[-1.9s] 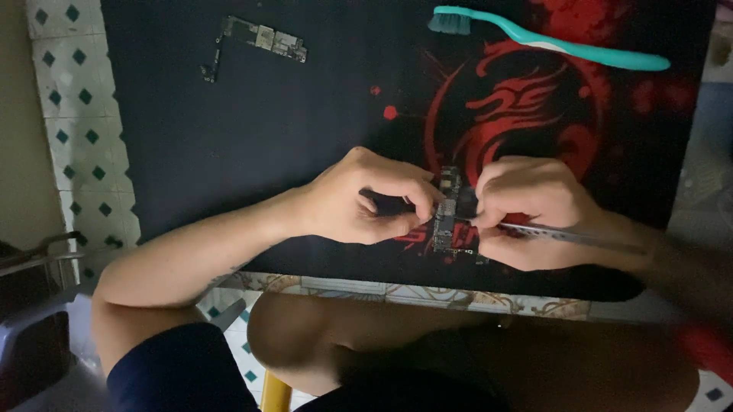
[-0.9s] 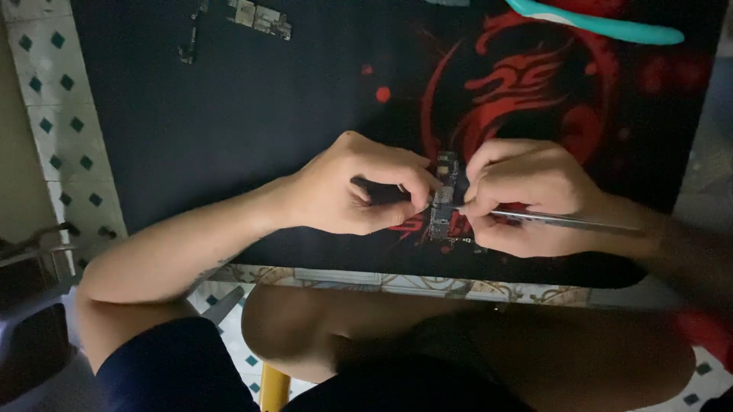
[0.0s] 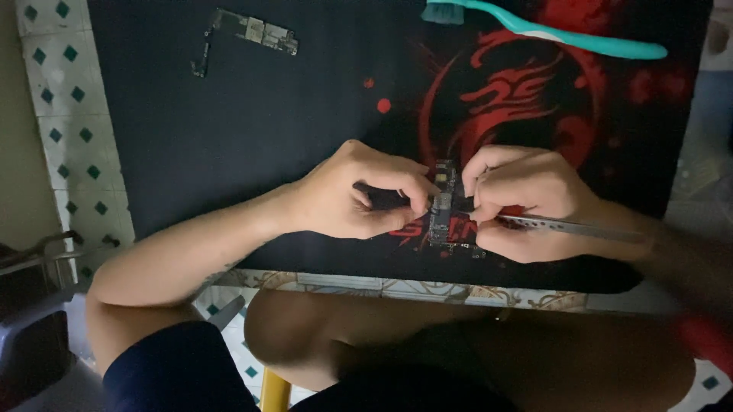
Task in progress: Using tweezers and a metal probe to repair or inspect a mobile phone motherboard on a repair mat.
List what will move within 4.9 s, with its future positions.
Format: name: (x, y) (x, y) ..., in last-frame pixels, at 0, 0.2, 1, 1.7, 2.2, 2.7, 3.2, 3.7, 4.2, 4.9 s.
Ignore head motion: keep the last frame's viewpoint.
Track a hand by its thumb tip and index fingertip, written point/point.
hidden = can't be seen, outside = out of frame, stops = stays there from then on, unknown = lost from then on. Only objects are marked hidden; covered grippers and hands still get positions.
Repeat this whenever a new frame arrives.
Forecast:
silver metal tweezers: (554, 227) (557, 219) (533, 240) (515, 288) (520, 288) (515, 296) (521, 284) (527, 285) (517, 289) (522, 283)
right hand: (472, 221)/(492, 224) (471, 216)/(486, 222) (472, 214)/(492, 230) (455, 247)/(482, 250) (457, 237)/(478, 245) (452, 246)/(474, 260) (465, 233)/(482, 249) (461, 236)/(480, 251) stops

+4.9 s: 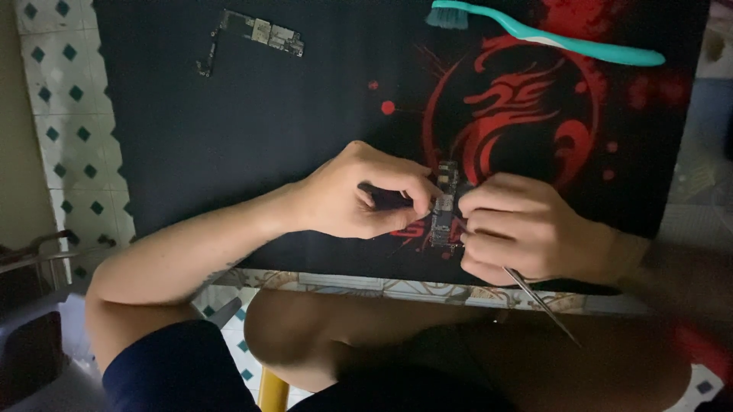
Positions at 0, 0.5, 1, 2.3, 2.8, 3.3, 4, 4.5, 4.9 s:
right hand: (461, 240)/(482, 253) (472, 230)/(492, 250) (476, 224)/(492, 249) (467, 238)/(486, 256) (465, 245)/(485, 257) (466, 240)/(489, 254) stops

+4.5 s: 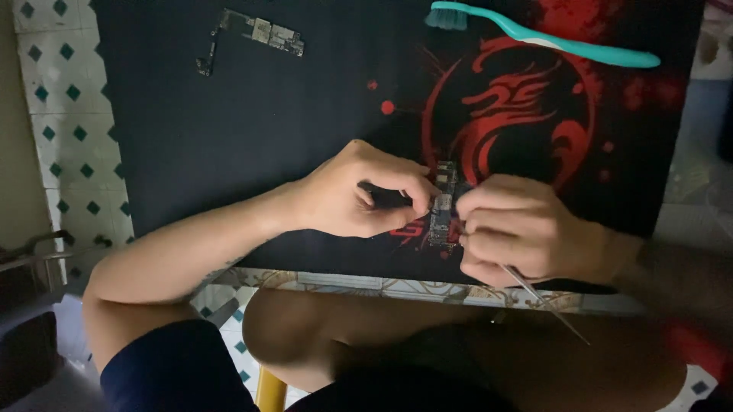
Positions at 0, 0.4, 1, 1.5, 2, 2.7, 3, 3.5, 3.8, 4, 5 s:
narrow phone motherboard: (443, 205) (443, 205) (442, 207) (451, 239) (458, 219) (447, 202) (487, 245) (489, 255) (458, 246) (441, 228) (469, 207)
silver metal tweezers: (523, 282) (514, 284) (510, 291) (516, 247) (530, 240) (493, 240) (529, 212) (487, 225) (475, 206) (550, 164) (582, 196)
black-handled probe: (389, 196) (389, 196) (389, 197) (344, 119) (329, 117) (362, 206) (378, 233) (386, 242) (373, 252) (345, 224) (399, 225)
left hand: (427, 210)/(421, 220) (426, 212)/(420, 221) (426, 211)/(419, 221) (400, 125)/(381, 114) (381, 115)/(377, 114) (413, 209)/(413, 193) (428, 235)/(431, 224) (437, 238)/(441, 235) (432, 241)/(443, 237) (400, 217)/(416, 216) (444, 216)/(459, 221)
right hand: (467, 230)/(490, 252) (468, 236)/(485, 255) (464, 248)/(481, 265) (454, 235)/(449, 226) (473, 215)/(476, 210) (442, 202)/(457, 197) (469, 178)/(465, 171) (442, 205)/(444, 191) (429, 188)/(425, 168) (497, 139)/(472, 115) (488, 217)/(517, 215)

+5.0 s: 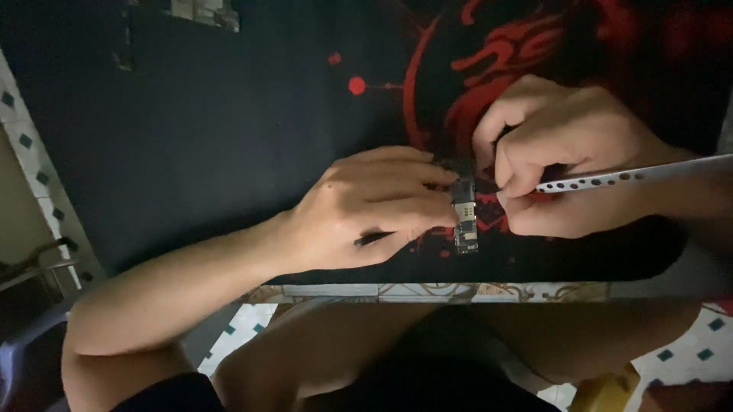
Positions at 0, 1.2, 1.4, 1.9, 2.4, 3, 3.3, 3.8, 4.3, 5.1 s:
narrow phone motherboard: (464, 206) (457, 225) (458, 226) (460, 227) (457, 234) stops
silver metal tweezers: (607, 179) (568, 239) (570, 246) (549, 270) (563, 279) (570, 280) (568, 279) (559, 284) (571, 280) (572, 283)
left hand: (434, 219)/(453, 223) (443, 231)/(455, 225) (443, 232)/(454, 226) (442, 233)/(455, 225) (438, 236)/(453, 230) stops
right hand: (489, 209)/(525, 207) (476, 201)/(520, 230) (479, 203)/(520, 229) (474, 215)/(518, 237) (472, 217)/(514, 239) (474, 216)/(520, 238) (471, 217)/(514, 241) (477, 209)/(520, 236) (469, 221)/(516, 243) (470, 215)/(518, 241)

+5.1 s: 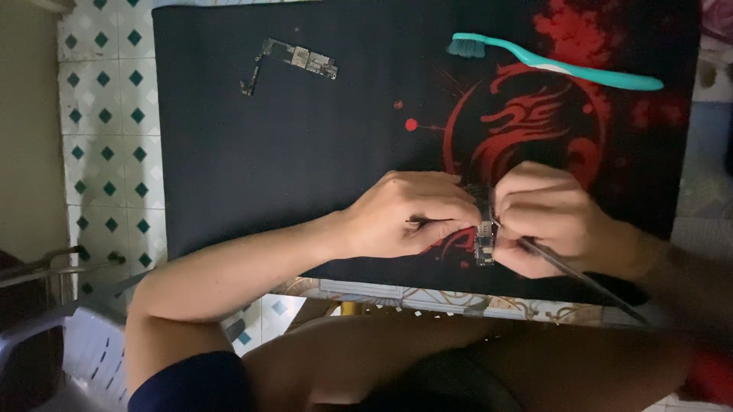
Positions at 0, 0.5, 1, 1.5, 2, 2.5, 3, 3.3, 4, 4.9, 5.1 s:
silver metal tweezers: (569, 269) (563, 271) (554, 280) (563, 275) (570, 267) (563, 273) (568, 266) (560, 273) (567, 269) (577, 259) (577, 258)

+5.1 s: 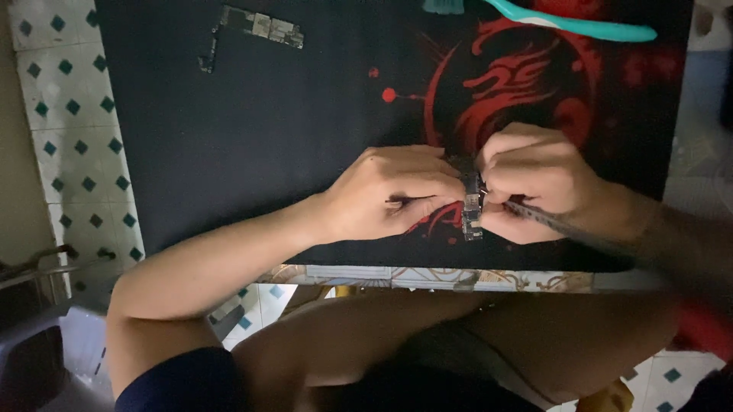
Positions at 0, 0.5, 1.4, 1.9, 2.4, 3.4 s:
silver metal tweezers: (565, 228) (560, 237) (555, 244) (560, 239) (560, 238) (549, 246)
right hand: (490, 187)/(517, 200) (484, 186)/(518, 202) (485, 184)/(510, 212) (490, 188)/(508, 218) (489, 184)/(509, 211) (489, 184)/(506, 212)

